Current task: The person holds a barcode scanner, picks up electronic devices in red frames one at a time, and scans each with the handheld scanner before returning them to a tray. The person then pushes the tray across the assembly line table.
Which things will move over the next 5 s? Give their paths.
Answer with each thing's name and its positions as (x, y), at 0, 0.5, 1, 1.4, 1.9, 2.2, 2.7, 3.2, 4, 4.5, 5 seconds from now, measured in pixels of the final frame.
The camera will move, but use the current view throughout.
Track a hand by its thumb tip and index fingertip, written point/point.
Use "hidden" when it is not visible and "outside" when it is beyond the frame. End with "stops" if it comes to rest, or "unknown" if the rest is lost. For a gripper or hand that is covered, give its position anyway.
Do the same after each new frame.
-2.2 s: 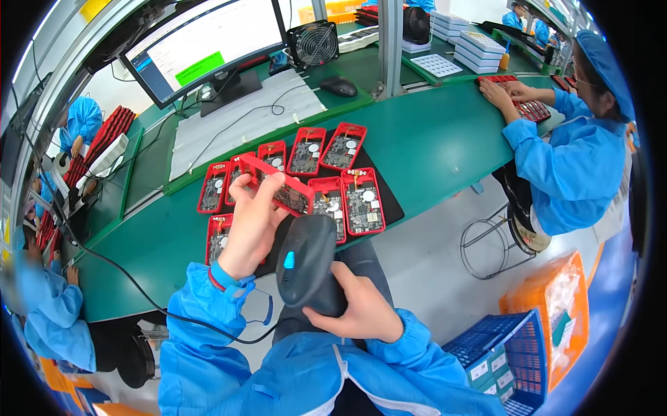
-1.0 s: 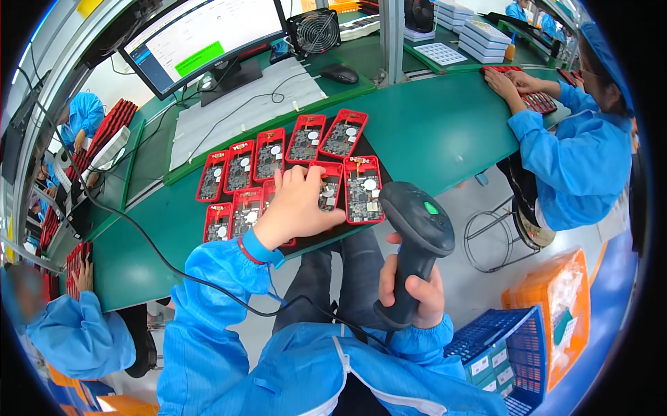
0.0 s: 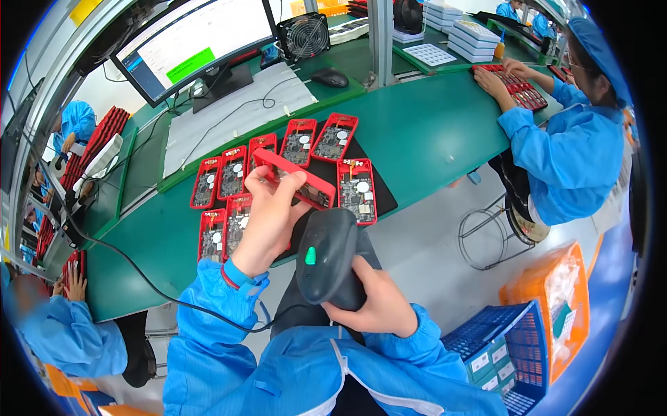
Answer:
black handheld barcode scanner: (328, 260) (359, 263) (446, 244) (435, 229) (383, 254) (366, 247) (386, 205) (356, 181) (323, 117) (505, 206) (438, 198)
circuit board in red frame: (271, 203) (271, 203) (271, 203) (271, 203) (271, 203) (271, 203) (271, 203) (267, 218) (279, 213) (384, 155) (454, 124)
circuit board in red frame: (296, 178) (316, 185) (313, 188) (313, 188) (313, 188) (313, 188) (313, 188) (297, 209) (314, 201) (414, 149) (475, 122)
circuit board in red frame: (356, 191) (356, 191) (371, 181) (385, 201) (348, 169) (358, 172) (341, 189) (334, 199) (352, 191) (439, 141) (490, 118)
black tray of red-framed devices: (290, 187) (290, 187) (290, 187) (290, 187) (290, 187) (290, 187) (290, 187) (265, 194) (270, 189) (362, 139) (422, 102)
left hand: (300, 173)/(276, 165) (327, 206)/(311, 171) (374, 196)/(358, 162) (386, 209)/(393, 170) (349, 152)/(327, 149) (365, 165)/(333, 156) (293, 199)/(276, 172) (207, 231)/(202, 212) (204, 193)/(198, 189) (311, 137)/(286, 135) (355, 91)/(354, 93)
right hand: (330, 306)/(337, 261) (355, 312)/(356, 270) (434, 276)/(424, 230) (456, 241)/(419, 242) (372, 300)/(384, 258) (357, 286)/(378, 252) (375, 246)/(393, 214) (355, 216)/(369, 181) (321, 137)/(334, 120) (521, 250)/(488, 220) (457, 218)/(421, 184)

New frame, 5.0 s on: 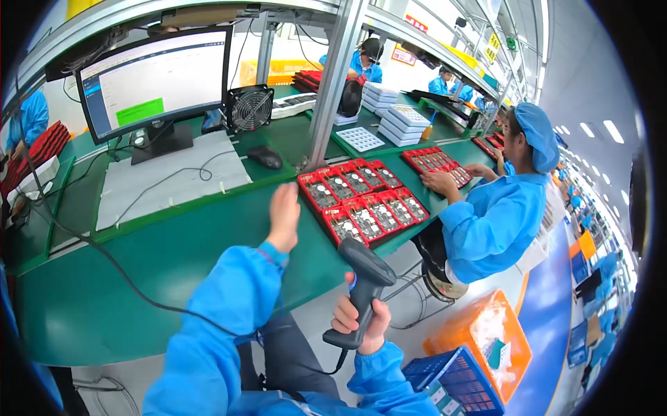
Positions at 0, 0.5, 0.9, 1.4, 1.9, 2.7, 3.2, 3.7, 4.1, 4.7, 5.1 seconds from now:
black handheld barcode scanner: (362, 286) (187, 179) (192, 195) (197, 211) (203, 221) (202, 221) (217, 206) (187, 235) (182, 238) (181, 242) (179, 243)
left hand: (291, 181)/(288, 180) (59, 155)/(74, 123) (17, 238)/(16, 195) (114, 148)/(119, 120) (183, 137)/(173, 124) (145, 125)/(162, 113) (185, 255)/(188, 256) (160, 266)/(165, 268) (162, 267)/(167, 269) (141, 287)/(163, 287) (108, 283)/(136, 279)
right hand: (379, 301)/(346, 274) (180, 227)/(173, 186) (208, 201)/(194, 189) (184, 237)/(179, 208) (184, 231)/(183, 211) (186, 245)/(179, 218) (214, 201)/(203, 199) (185, 235)/(175, 230) (186, 236)/(174, 237) (180, 241)/(171, 243) (179, 242)/(169, 244)

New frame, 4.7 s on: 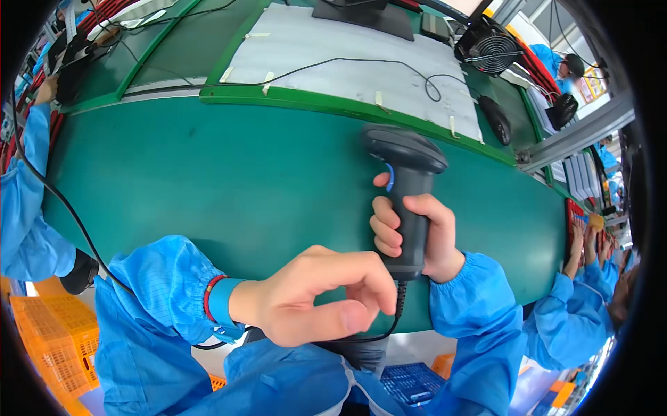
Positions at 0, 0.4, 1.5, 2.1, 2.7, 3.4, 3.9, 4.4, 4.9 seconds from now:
black handheld barcode scanner: (406, 194) (404, 195) (406, 195) (406, 198) (406, 201) (405, 208) (404, 211) (409, 209) (415, 208)
left hand: (365, 329)/(386, 307) (334, 393)/(382, 331) (375, 299)/(382, 301) (376, 304)/(381, 304) unknown

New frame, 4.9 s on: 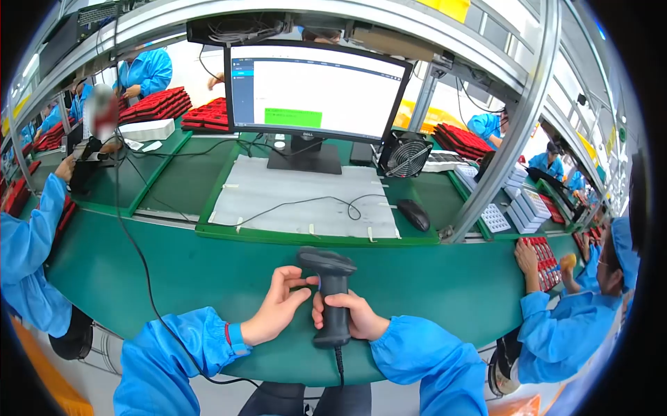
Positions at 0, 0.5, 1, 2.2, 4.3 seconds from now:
left hand: (304, 288)/(302, 270) (307, 291)/(311, 290) (310, 293)/(313, 291) unknown

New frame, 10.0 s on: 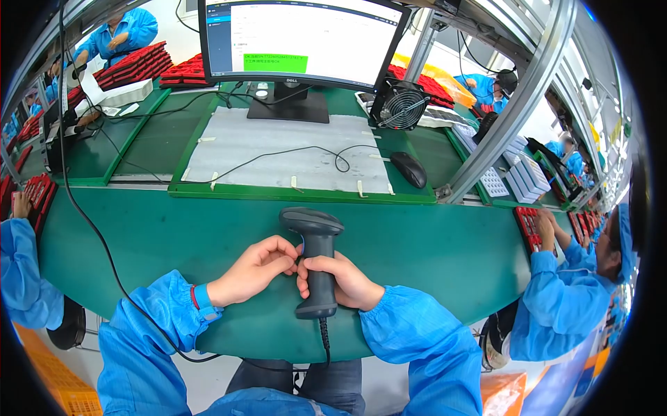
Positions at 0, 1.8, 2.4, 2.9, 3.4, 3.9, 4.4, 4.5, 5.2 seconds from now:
black handheld barcode scanner: (316, 257) (316, 258) (311, 257) (311, 266) (310, 309) (347, 344) (267, 370) (270, 368) (404, 335)
black tray of red-framed devices: (39, 201) (39, 201) (39, 201) (59, 244) (89, 259) (140, 327) (183, 265) (183, 265) (309, 301)
left hand: (291, 260)/(295, 259) (292, 261)/(295, 258) (205, 270)/(201, 250) (110, 234)/(108, 226) (169, 253)/(168, 249) (287, 398)/(275, 353) (119, 212)/(120, 221) (123, 211)/(121, 221) (219, 253)/(223, 232)
right hand: (307, 259)/(297, 255) (307, 258)/(297, 255) (306, 260)/(295, 252) (305, 267)/(295, 260) (297, 315)/(292, 295) (331, 362)/(332, 337) (249, 394)/(258, 357) (250, 390)/(258, 352) (387, 357)/(401, 336)

